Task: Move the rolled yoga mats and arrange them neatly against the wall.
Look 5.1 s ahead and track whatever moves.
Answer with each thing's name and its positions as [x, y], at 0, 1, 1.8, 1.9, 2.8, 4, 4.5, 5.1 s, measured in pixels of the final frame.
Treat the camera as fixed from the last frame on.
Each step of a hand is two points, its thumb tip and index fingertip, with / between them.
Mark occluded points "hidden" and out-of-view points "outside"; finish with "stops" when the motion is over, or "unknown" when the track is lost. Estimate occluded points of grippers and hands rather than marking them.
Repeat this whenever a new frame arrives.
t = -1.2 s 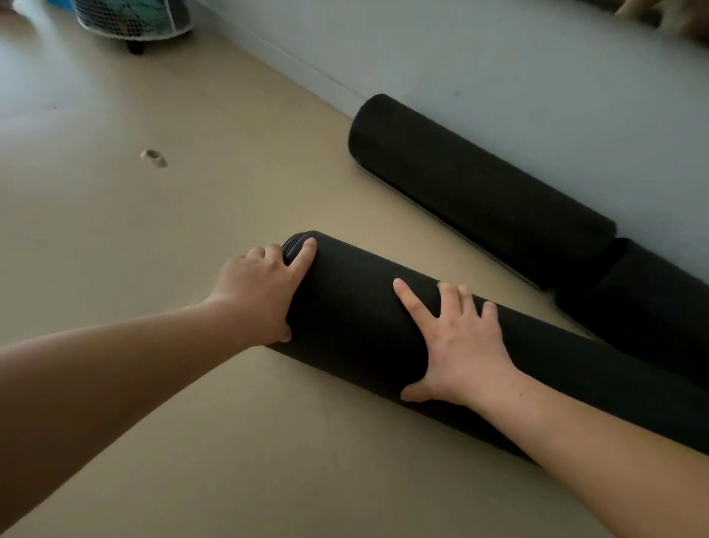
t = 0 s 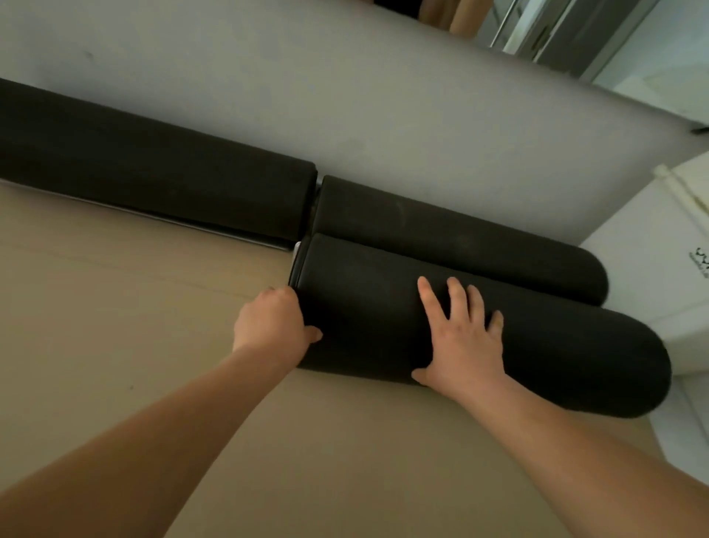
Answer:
rolled black yoga mat: [479, 329] [141, 375] stops
left hand: [320, 328]/[292, 309] outside unknown
right hand: [409, 367]/[427, 269] outside unknown

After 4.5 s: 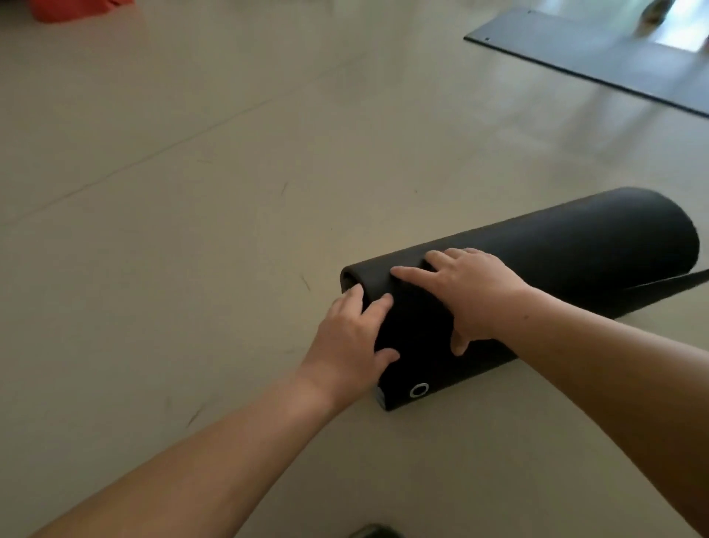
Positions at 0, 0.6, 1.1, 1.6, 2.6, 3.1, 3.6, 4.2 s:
rolled black yoga mat with metal eyelets: [521, 277] [600, 358] [637, 397] outside outside outside outside hidden
left hand: [397, 348]/[384, 286] [437, 359]/[424, 332] [456, 425]/[433, 364] [544, 347]/[543, 299] outside outside outside unknown
right hand: [449, 351]/[390, 259] [508, 510]/[487, 417] [558, 461]/[510, 321] [590, 436]/[644, 336] outside outside unknown

